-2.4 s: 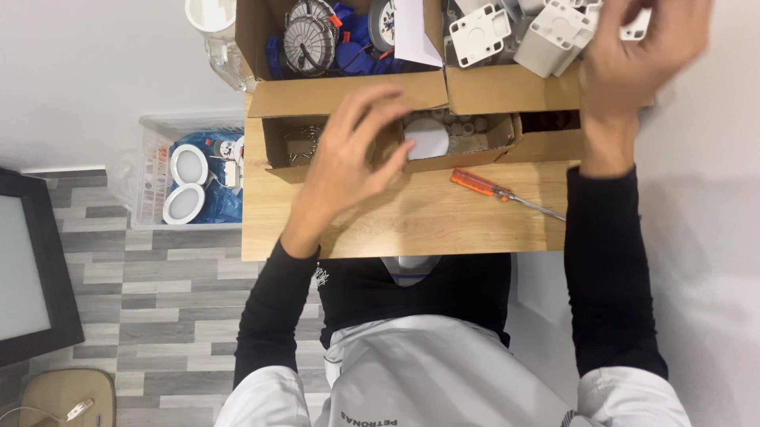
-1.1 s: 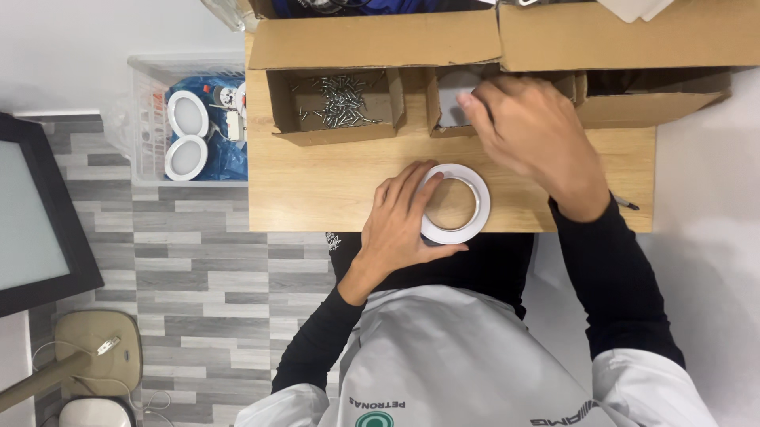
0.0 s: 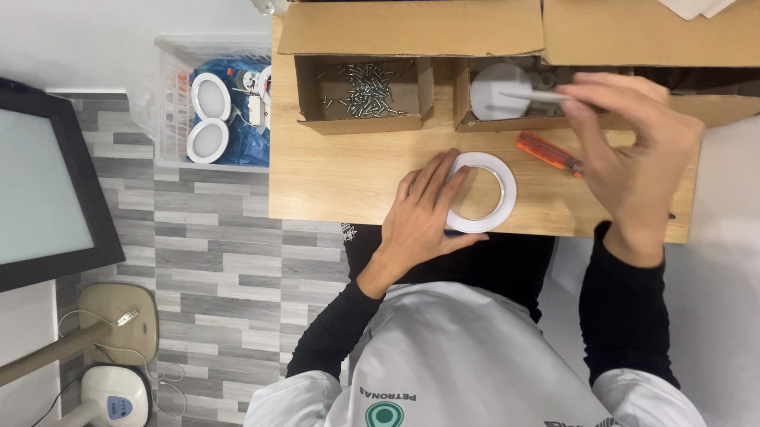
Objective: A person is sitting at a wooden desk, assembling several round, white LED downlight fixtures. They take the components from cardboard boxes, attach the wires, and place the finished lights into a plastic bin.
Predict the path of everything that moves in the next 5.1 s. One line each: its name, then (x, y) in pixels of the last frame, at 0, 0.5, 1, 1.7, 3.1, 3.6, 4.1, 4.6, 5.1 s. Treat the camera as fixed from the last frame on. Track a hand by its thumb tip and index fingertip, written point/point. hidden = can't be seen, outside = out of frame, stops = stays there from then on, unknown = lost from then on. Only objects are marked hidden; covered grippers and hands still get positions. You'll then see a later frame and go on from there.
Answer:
white diffuser disc: (531, 95) (496, 183) (483, 191) (482, 188) hidden (477, 193) (477, 193) hidden hidden
finned metal LED housing with wire: hidden hidden hidden hidden hidden hidden (428, 9) (518, 206) (495, 197)
left hand: (489, 237)/(466, 169) (494, 222)/(476, 167) (489, 218)/(481, 170) (482, 219)/(480, 173) (498, 202)/(500, 182) unknown
right hand: (570, 93)/(570, 92) (519, 181)/(529, 158) (517, 184)/(517, 167) (538, 175)/(527, 169) (516, 190)/(514, 185) (517, 192)/(515, 185) (525, 194)/(519, 187) (562, 224)/(554, 181) (512, 193)/(511, 170)

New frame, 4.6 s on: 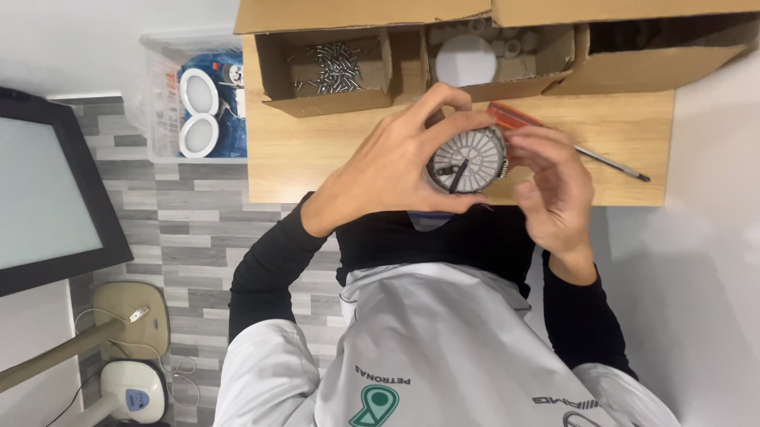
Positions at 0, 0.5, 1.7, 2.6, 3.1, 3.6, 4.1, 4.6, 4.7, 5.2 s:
white plastic trim ring: (453, 165) (455, 165) (449, 161) (454, 160) (453, 158) (455, 156) (503, 192) (491, 192) (491, 189) (457, 188)
finned metal LED housing with wire: (465, 159) (458, 161) (450, 161) (461, 168) (459, 166) (453, 157) (481, 192) (471, 191) (470, 190) (437, 185)
left hand: (484, 201)/(490, 119) (455, 181)/(463, 128) (445, 181)/(455, 133) (452, 191)/(478, 139) (462, 188)/(477, 140) (468, 183)/(481, 142) (493, 221)/(498, 158) (478, 217)/(483, 157) (478, 216)/(482, 154) (467, 249)/(432, 138)
right hand: (521, 181)/(515, 140) (482, 159)/(481, 136) (470, 158)/(468, 137) (473, 163)/(474, 151) (471, 159)/(480, 142) (523, 157)/(517, 149) (474, 255)/(520, 133) (479, 250)/(510, 139) (488, 244)/(512, 121) (485, 238)/(464, 122)

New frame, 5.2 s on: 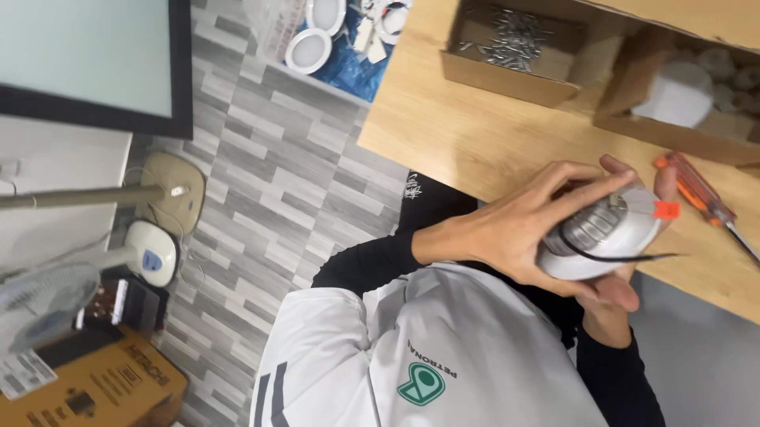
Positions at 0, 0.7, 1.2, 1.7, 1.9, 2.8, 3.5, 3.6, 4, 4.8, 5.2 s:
white plastic trim ring: (608, 237) (288, 26) (314, 31) (308, 42) (312, 53) (316, 37) stops
white diffuser disc: hidden (284, 25) (314, 31) (308, 41) (312, 53) (316, 37) stops
finned metal LED housing with wire: (588, 225) (305, 27) hidden hidden hidden hidden hidden hidden hidden hidden hidden
white plastic trim ring: hidden hidden hidden hidden hidden outside outside outside (661, 218) (595, 201) (594, 202)
left hand: (581, 301)/(621, 178) (269, 31)/(295, 18) (312, 41)/(315, 40) (322, 35)/(306, 30) (313, 32)/(319, 44) (514, 63)/(521, 59) (636, 283)/(654, 283) (639, 274)/(659, 269) (626, 282)/(659, 185) (586, 250)/(595, 165) (589, 249)/(592, 166)
right hand: (619, 305)/(658, 173) (564, 233)/(578, 173) (564, 225)/(567, 184) (558, 234)/(567, 190) (551, 240)/(567, 193) outside unknown

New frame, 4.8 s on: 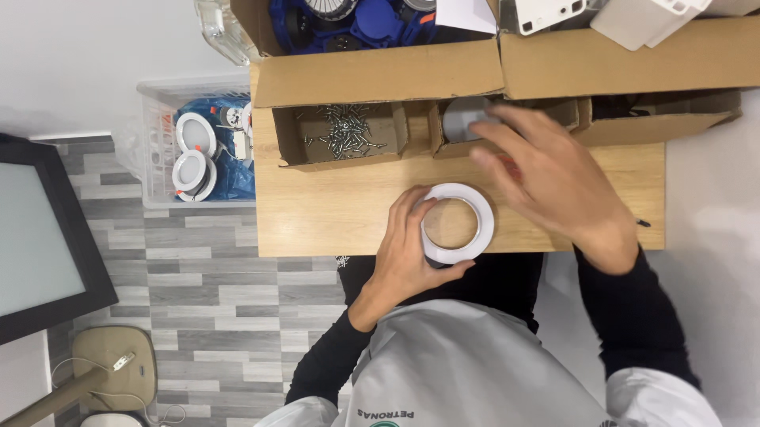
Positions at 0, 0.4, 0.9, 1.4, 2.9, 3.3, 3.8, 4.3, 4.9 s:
white diffuser disc: (468, 120) (463, 120) (457, 120) (482, 132) (451, 220) stops
right hand: (479, 157)/(476, 131) (455, 124)/(471, 144) (450, 140)/(473, 105) (504, 127)/(495, 130) (455, 219)/(458, 195) (442, 232)/(444, 220) (444, 235)/(442, 222) (439, 242)/(436, 225) (452, 250)/(456, 230)

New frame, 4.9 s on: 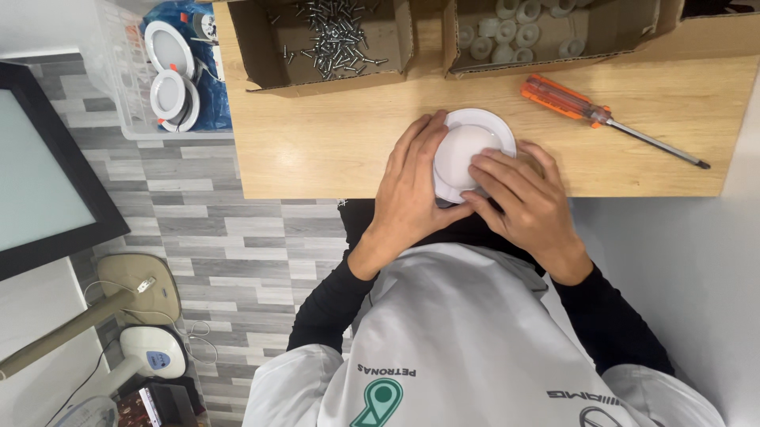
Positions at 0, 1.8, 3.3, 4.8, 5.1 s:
white plastic trim ring: (469, 155) (476, 167) (471, 160) (481, 154) (485, 153)
right hand: (462, 194)/(469, 171) (539, 162)/(529, 152) (497, 151)/(489, 128) (490, 151)/(497, 131) (496, 149)/(516, 125)

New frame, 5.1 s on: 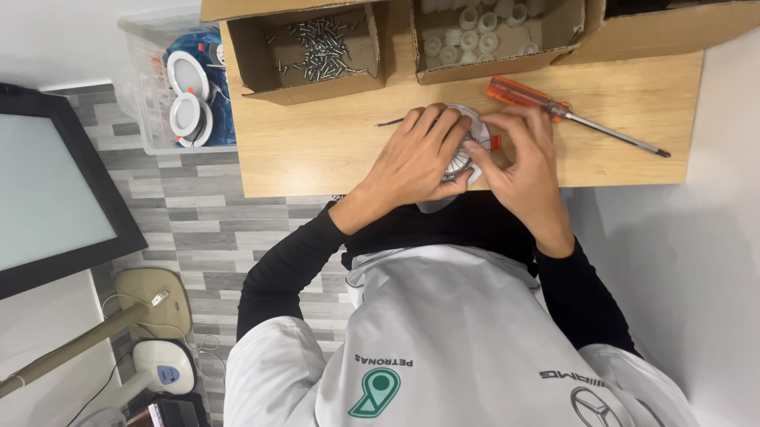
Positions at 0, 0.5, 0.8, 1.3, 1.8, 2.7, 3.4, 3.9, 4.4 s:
white plastic trim ring: (457, 147) (459, 150) (488, 187) (494, 192) (494, 186) (480, 169) (461, 161) (326, 176) (166, 77)
white diffuser disc: hidden hidden hidden hidden hidden hidden hidden (325, 179) (164, 78)
finned metal LED housing with wire: (452, 152) (453, 152) (466, 188) (470, 195) (473, 191) (464, 170) (444, 168) hidden hidden
left hand: (475, 170)/(471, 120) (480, 170)/(469, 128) (497, 214)/(489, 147) (483, 225)/(487, 149) (490, 223)/(489, 146) (478, 188)/(475, 126) (476, 206)/(439, 136) (290, 191)/(308, 154) (146, 100)/(167, 83)
right hand: (466, 142)/(481, 119) (519, 147)/(512, 115) (497, 257)/(506, 119) (497, 246)/(505, 125) (501, 235)/(501, 113) (513, 181)/(468, 95) (490, 170)/(433, 101) (411, 200)/(378, 127) (408, 182)/(418, 126)

